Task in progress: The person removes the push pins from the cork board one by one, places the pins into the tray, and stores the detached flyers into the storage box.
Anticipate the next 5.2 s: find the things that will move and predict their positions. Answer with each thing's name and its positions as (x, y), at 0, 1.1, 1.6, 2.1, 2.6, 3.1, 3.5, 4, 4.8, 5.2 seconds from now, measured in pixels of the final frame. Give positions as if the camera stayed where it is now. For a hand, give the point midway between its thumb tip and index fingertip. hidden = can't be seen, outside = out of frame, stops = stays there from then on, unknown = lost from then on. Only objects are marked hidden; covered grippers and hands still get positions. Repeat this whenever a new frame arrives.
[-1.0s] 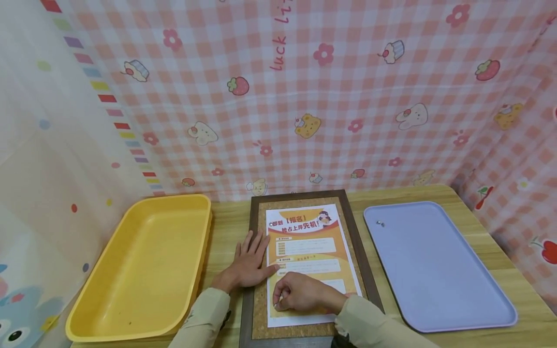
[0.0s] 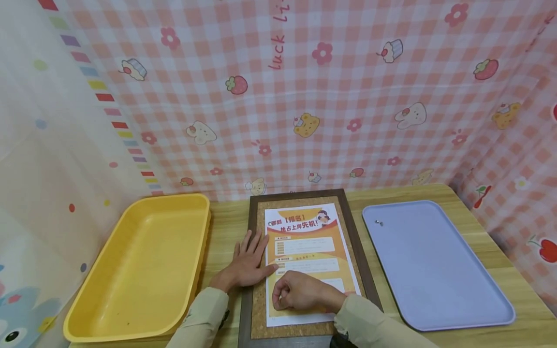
small metal push pin: (277, 304) hidden (279, 307) (285, 303) (297, 293) (311, 279) (323, 270) (336, 259) (361, 239) (371, 232)
right hand: (276, 301) (277, 305) (277, 299) (283, 294) (295, 285) (308, 273) (322, 265) (334, 254) (358, 236) (367, 228)

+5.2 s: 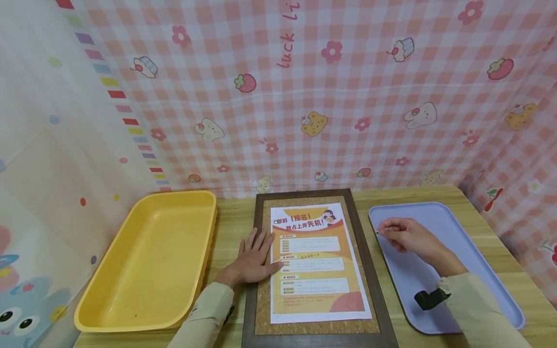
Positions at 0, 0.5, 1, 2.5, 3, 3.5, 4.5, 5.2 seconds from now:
small metal push pin: (378, 233) (388, 228) (389, 226) (390, 229) (390, 228) (389, 229) hidden hidden
right hand: (373, 229) (382, 225) (385, 225) (384, 226) (385, 227) (385, 226) (365, 215) (337, 212)

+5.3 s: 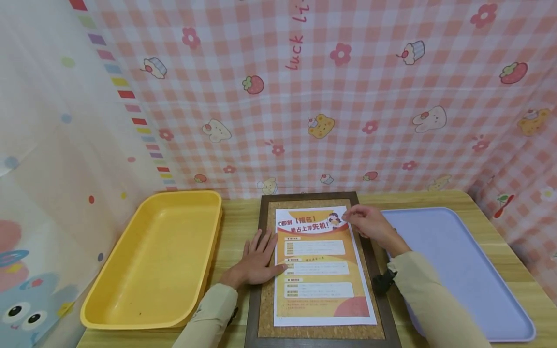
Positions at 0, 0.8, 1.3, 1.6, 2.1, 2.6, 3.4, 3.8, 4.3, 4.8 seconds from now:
right hand: (339, 215) (310, 218) (293, 220) (288, 221) (283, 223) stops

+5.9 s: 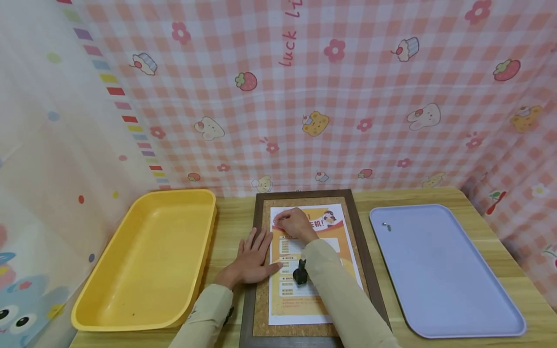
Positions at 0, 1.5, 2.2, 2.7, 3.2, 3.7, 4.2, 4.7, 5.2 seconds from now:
small metal push pin: (275, 222) (276, 223) (280, 222) (286, 224) (298, 224) (313, 224) (326, 225) (337, 226) (349, 228)
right hand: (274, 220) (276, 218) (280, 219) (284, 220) (295, 219) (311, 220) (324, 220) (334, 221) (344, 221)

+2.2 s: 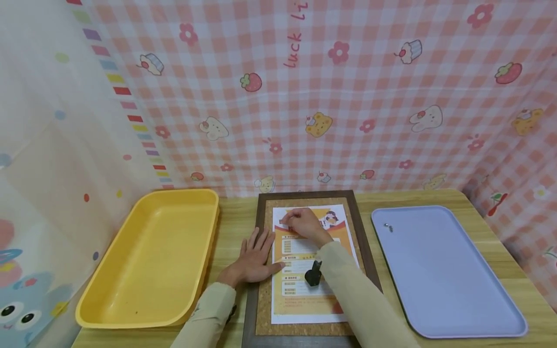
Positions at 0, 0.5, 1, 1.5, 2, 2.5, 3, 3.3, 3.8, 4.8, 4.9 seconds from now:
small metal push pin: (282, 222) (288, 224) (300, 224) (316, 224) (329, 225) (339, 226) (351, 228) (359, 228) (374, 231) (394, 234) (394, 234)
right hand: (283, 219) (287, 220) (297, 219) (313, 220) (326, 220) (336, 222) (346, 222) (353, 224) (369, 226) (389, 231) (390, 231)

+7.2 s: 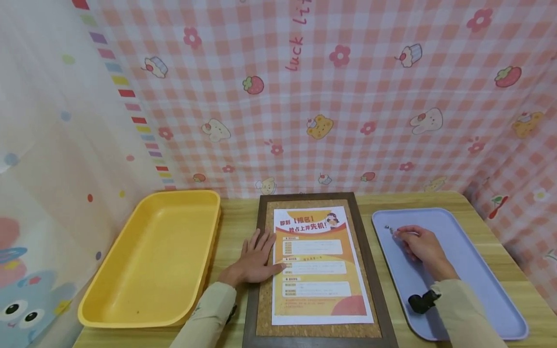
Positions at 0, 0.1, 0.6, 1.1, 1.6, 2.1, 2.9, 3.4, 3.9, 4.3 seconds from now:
right hand: (388, 228) (387, 227) (366, 216) (349, 212) (341, 210) (337, 208) stops

